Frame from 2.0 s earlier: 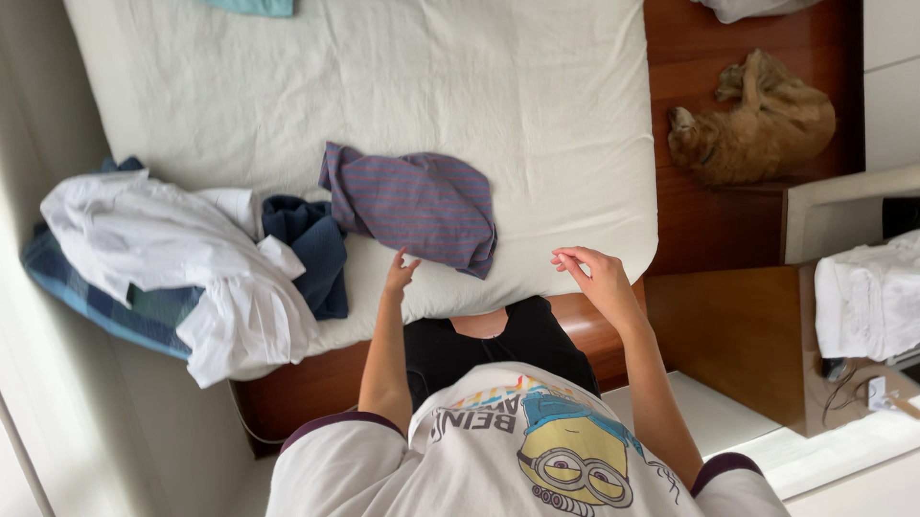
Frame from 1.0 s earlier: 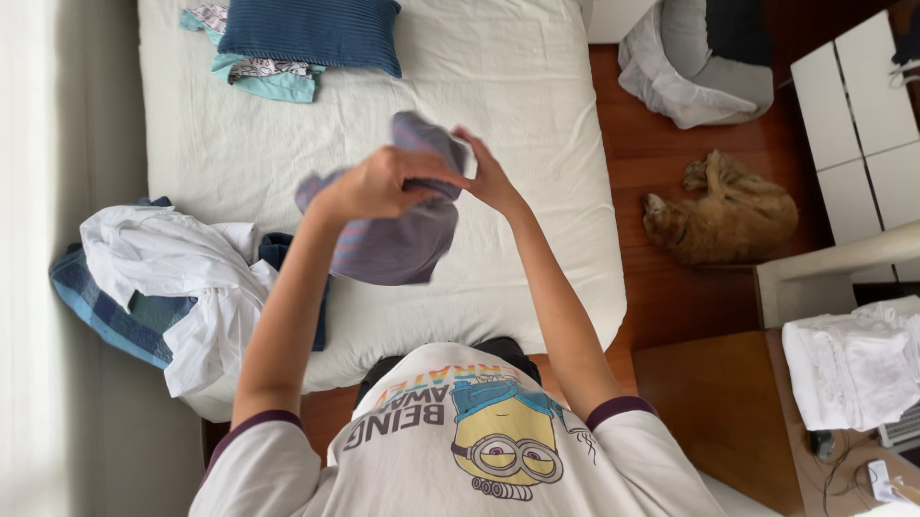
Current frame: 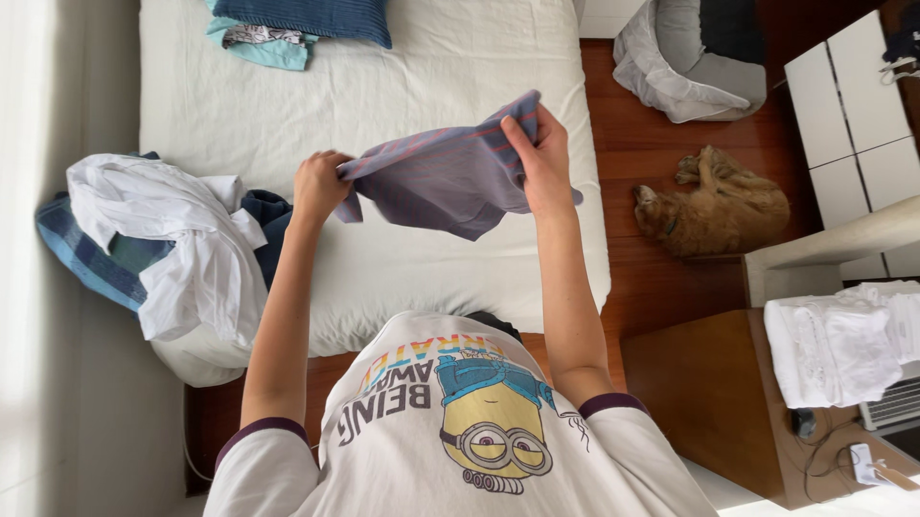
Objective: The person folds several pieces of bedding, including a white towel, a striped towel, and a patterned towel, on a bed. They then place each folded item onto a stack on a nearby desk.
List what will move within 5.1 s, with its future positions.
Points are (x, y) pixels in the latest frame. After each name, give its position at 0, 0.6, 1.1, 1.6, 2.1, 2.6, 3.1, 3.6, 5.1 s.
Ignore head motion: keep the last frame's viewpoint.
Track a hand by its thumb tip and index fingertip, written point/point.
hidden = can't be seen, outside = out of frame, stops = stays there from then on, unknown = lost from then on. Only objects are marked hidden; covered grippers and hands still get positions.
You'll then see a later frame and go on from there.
purple striped pillowcase: (438, 175) (497, 187) (475, 188) (436, 181) (423, 276) (412, 158) (405, 166) (410, 214) (406, 182)
left hand: (346, 176)/(351, 161) (362, 182)/(383, 197) (401, 188)/(424, 202) (295, 171)/(288, 150) (312, 265)/(316, 254) (284, 121)/(288, 105) (313, 221)/(314, 210) (322, 233)/(325, 227) (328, 222)/(321, 221)
right hand: (509, 121)/(509, 125) (537, 123)/(530, 120) (553, 126)/(534, 107) (575, 156)/(557, 162) (528, 257)/(523, 260) (555, 112)/(548, 111) (496, 209)/(497, 216) (508, 218)/(504, 223) (482, 209)/(492, 219)

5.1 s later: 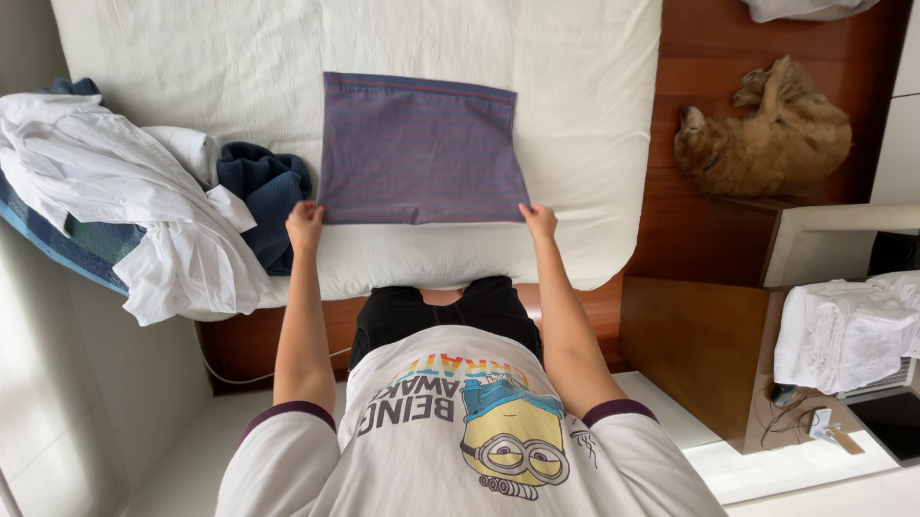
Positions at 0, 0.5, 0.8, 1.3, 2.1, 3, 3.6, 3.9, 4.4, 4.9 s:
purple striped pillowcase: (420, 151) (419, 139) (420, 53) (412, 163) (413, 184) (414, 178) (384, 174) (376, 178) (380, 185) (377, 187)
left hand: (325, 199)/(316, 197) (299, 153)/(298, 158) (240, 44)/(239, 43) (320, 225)/(311, 227) (333, 205)/(326, 183) (336, 143)/(342, 122) (427, 159)/(424, 131) (340, 151)/(331, 139) (362, 170)/(357, 139) (344, 183)/(338, 189)
right hand: (512, 194)/(521, 204) (534, 149)/(532, 159) (599, 67)/(588, 73) (503, 212)/(511, 218) (489, 209)/(496, 186) (489, 149)/(499, 128) (413, 222)/(425, 188) (343, 253)/(336, 209) (413, 197)/(416, 181) (402, 198)/(412, 200)

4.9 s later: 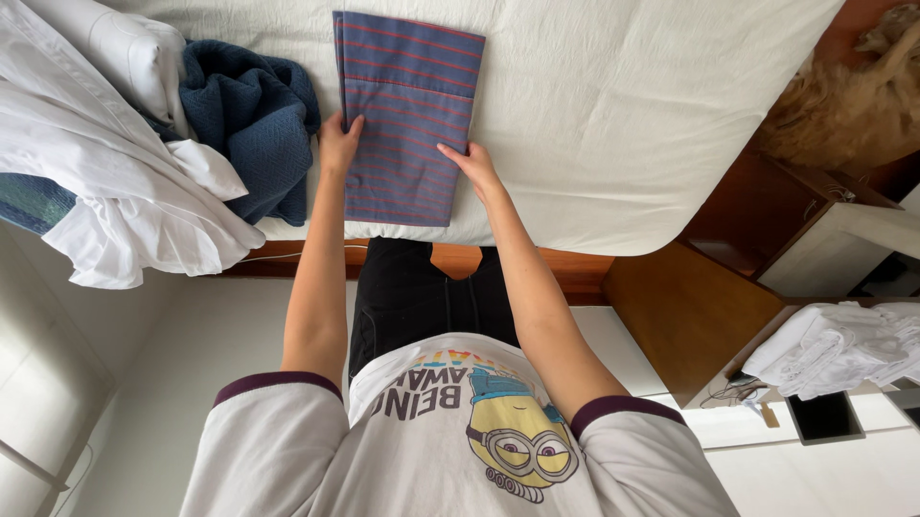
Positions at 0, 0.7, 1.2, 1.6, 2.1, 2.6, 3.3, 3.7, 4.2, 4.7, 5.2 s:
purple striped pillowcase: (407, 122) (429, 121) (429, 167) (479, 197) outside (747, 507) (673, 461) (704, 496) (728, 493) (831, 461) (893, 456)
left hand: (363, 111)/(353, 115) (385, 152)/(380, 149) (392, 192)/(385, 192) (429, 204)/(423, 200) outside outside/(742, 476) (661, 462)/(684, 409) (700, 493)/(723, 478) (744, 484)/(743, 475) (843, 431)/(840, 431) outside
right hand: (440, 148)/(449, 144) (475, 162)/(481, 172) (470, 194)/(467, 197) (529, 223)/(534, 221) (728, 431)/(823, 377) (779, 512)/(768, 487) (671, 480)/(676, 455) (704, 504)/(712, 490) (714, 501)/(714, 487) (813, 481)/(817, 471) (878, 470)/(878, 458)

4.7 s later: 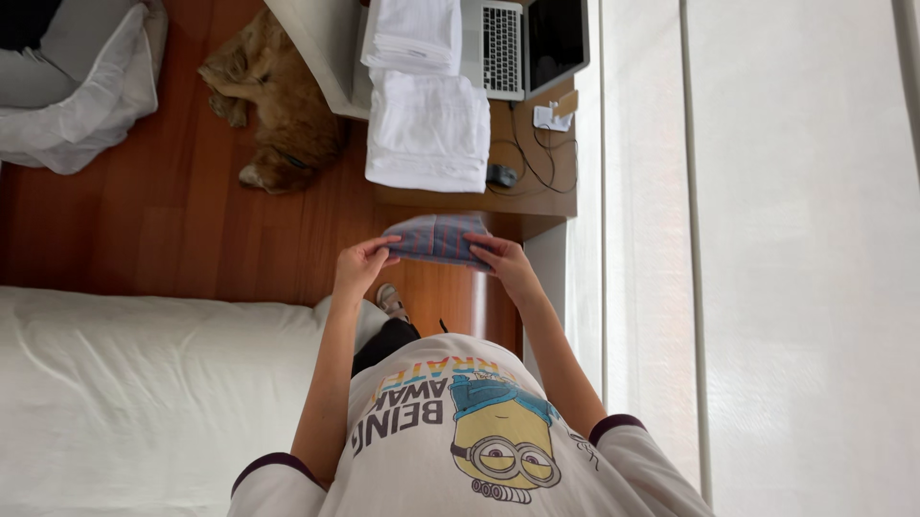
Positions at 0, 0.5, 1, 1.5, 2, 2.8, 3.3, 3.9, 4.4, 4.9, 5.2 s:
purple striped pillowcase: (436, 240) (405, 186) outside (421, 5) outside (422, 3) stops
left hand: (385, 249)/(395, 241) (353, 167)/(366, 162) outside (381, 40)/(387, 30) (385, 49)/(385, 32) (277, 219)/(279, 210) (342, 513)/(329, 506) outside outside outside outside
right hand: (473, 247)/(464, 237) (443, 170)/(435, 164) outside (441, 48)/(439, 44) (437, 22)/outside (424, 88)/(420, 89) (251, 209)/(230, 198) (316, 468)/(302, 468) outside outside outside

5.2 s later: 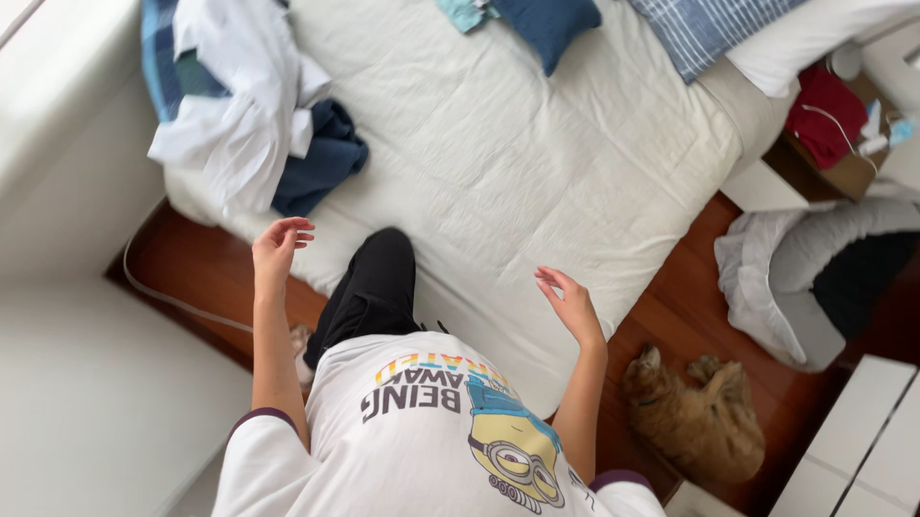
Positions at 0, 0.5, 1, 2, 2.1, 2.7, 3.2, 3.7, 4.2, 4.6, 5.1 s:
teal and white printed pillowcase: (466, 13) (466, 13) (466, 13) outside outside (510, 113) (516, 202) (560, 247) (478, 336) (419, 336) (386, 281)
blue ribbed cushion: (546, 24) (546, 24) (546, 24) hidden hidden outside (470, 39) stops
left hand: (296, 230)/(308, 223) (389, 98)/(398, 91) (441, 64)/(440, 56) outside unknown
right hand: (540, 283)/(540, 270) (528, 146)/(532, 140) (500, 109)/(501, 112) (515, 139)/(516, 139) (515, 142)/(515, 141) (519, 119)/(508, 113) (572, 233)/(567, 223) (636, 388)/(634, 369) (466, 351)/(467, 337) (447, 414)/(487, 388) (441, 346)/(444, 340)

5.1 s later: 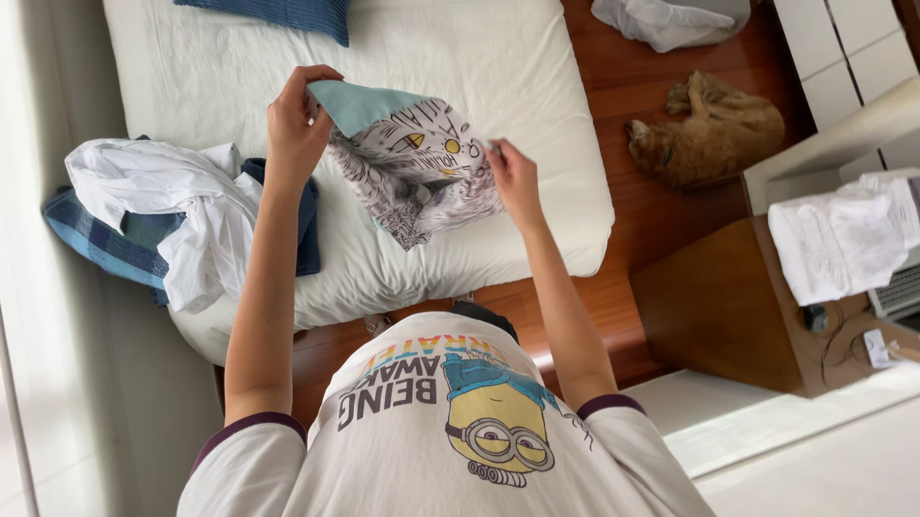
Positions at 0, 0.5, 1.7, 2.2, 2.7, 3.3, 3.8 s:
teal and white printed pillowcase: (410, 165) (365, 192) (419, 227) (442, 94) outside (460, 104) (460, 108)
left hand: (340, 102)/(344, 76) (276, 99)/(282, 107) (255, 200)/(252, 192) outside outside (351, 165)/(344, 164) (345, 169)/(343, 168)
right hand: (485, 151)/(483, 150) (433, 191)/(446, 175) (631, 230)/(619, 220) (609, 21)/(605, 21) outside (553, 194)/(559, 188) (550, 189)/(551, 182)

